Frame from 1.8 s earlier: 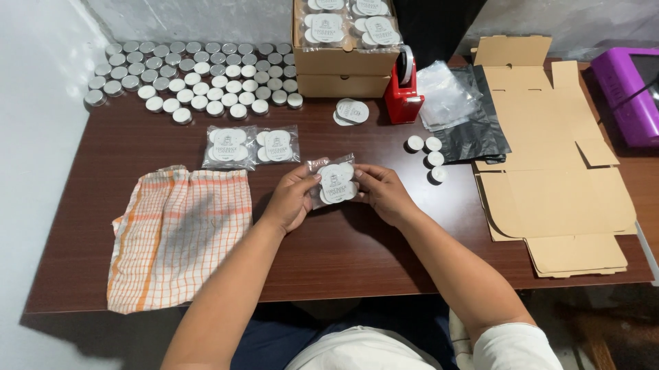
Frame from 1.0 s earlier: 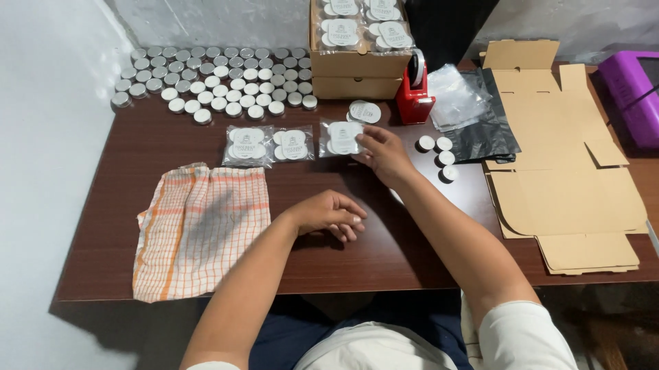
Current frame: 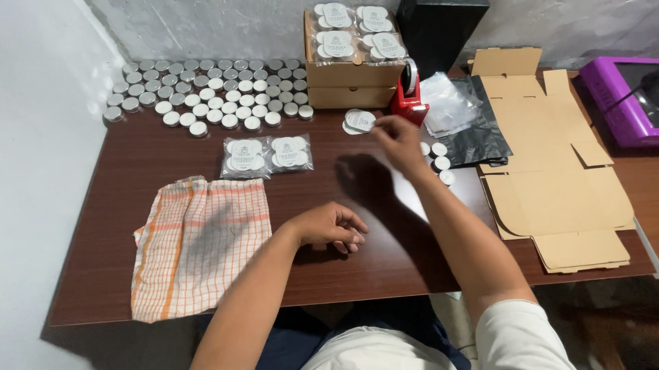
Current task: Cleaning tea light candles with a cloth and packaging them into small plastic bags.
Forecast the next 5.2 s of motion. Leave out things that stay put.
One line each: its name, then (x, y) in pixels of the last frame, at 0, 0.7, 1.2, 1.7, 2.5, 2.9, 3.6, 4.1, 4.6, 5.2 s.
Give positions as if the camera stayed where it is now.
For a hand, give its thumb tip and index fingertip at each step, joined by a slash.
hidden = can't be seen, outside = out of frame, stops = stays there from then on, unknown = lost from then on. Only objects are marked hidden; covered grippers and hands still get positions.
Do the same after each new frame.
small clear plastic bag: (449, 104) (444, 104) (407, 132) (358, 184) (360, 173) (349, 160) (353, 172) stops
white tea light candle: (447, 178) (447, 178) (447, 178) (447, 178) (447, 178) (447, 178) (447, 178) (447, 178) (445, 176) (363, 206)
left hand: (356, 242)/(366, 232) (358, 241)/(367, 230) (358, 211)/(358, 191) (339, 179)/(338, 170) (339, 180)/(335, 177) (349, 184)/(342, 184) (355, 203)/(350, 178) (344, 196)/(346, 191) (347, 197)/(345, 191) (351, 199)/(347, 191)
right hand: (373, 130)/(373, 121) (447, 128)/(450, 118) (446, 127)/(430, 137) (386, 181)/(370, 167) (349, 209)/(360, 186) (355, 196)/(357, 182) (367, 188)/(365, 188) (389, 178)/(391, 164) (434, 182)/(440, 174) (366, 218)/(363, 208)

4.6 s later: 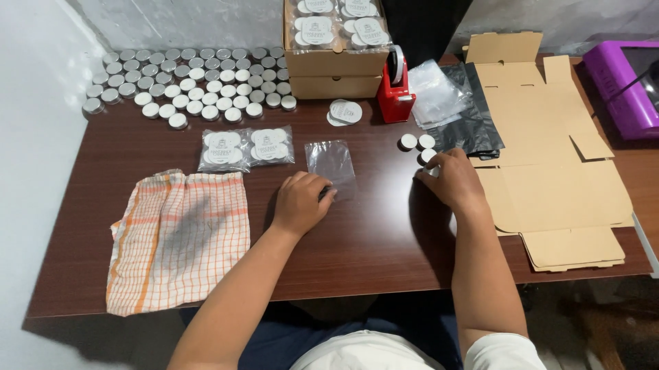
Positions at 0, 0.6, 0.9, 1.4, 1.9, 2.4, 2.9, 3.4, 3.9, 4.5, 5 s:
white tea light candle: (431, 172) (342, 203) (343, 198) (347, 187) (350, 179) (351, 174) stops
white tea light candle: (427, 155) (427, 155) (427, 155) (427, 155) (427, 155) (427, 158) (348, 195) (340, 182) (329, 172) stops
white tea light candle: (426, 142) (426, 142) (426, 142) (426, 142) (426, 142) (426, 142) (426, 142) (426, 142) (424, 141) (360, 197) (346, 188)
left hand: (331, 192)/(328, 186) (335, 194)/(330, 187) (334, 194)/(332, 187) (334, 195)/(334, 192) (336, 197)/(337, 193) (334, 192)/(334, 190) (334, 190)/(333, 189) (339, 194)/(340, 193) stops
right hand: (423, 177)/(429, 169) (348, 214)/(346, 204) (350, 209)/(350, 200) (354, 199)/(359, 193) (353, 200)/(359, 187) (424, 168)/(429, 157) (349, 205)/(349, 192) (350, 191)/(361, 192) (412, 155)/(415, 132) (358, 207)/(360, 196) (352, 200)/(358, 192)

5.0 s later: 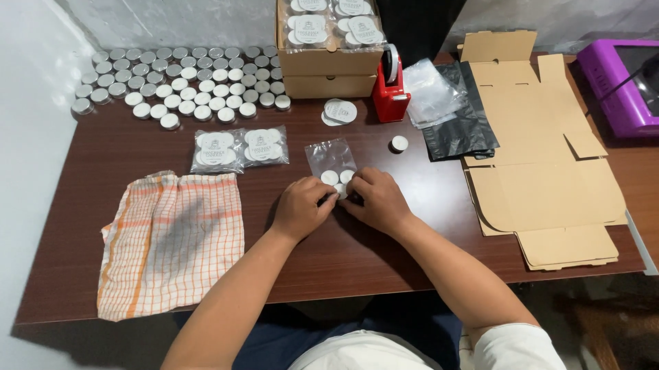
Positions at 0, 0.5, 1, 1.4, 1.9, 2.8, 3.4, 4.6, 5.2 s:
white tea light candle: (341, 189) (329, 178) stops
white tea light candle: (398, 144) (398, 144) (372, 166) (344, 192) hidden hidden (344, 171) stops
right hand: (347, 201)/(353, 193) (353, 197)/(353, 178) (371, 177)/(370, 163) (348, 200)/(354, 195) (343, 202)/(341, 197) (343, 196)/(346, 176) (356, 185)/(357, 170) (357, 197)/(360, 191) (354, 133)/(351, 120)

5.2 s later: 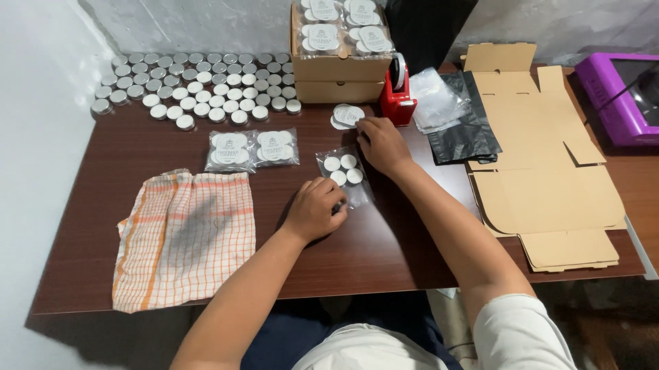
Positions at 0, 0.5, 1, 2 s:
round white paper label: (352, 115) (352, 116) (367, 171) (354, 213)
right hand: (361, 137)/(359, 125) (357, 127)/(356, 128) (372, 165)/(370, 164) (350, 203)/(362, 196)

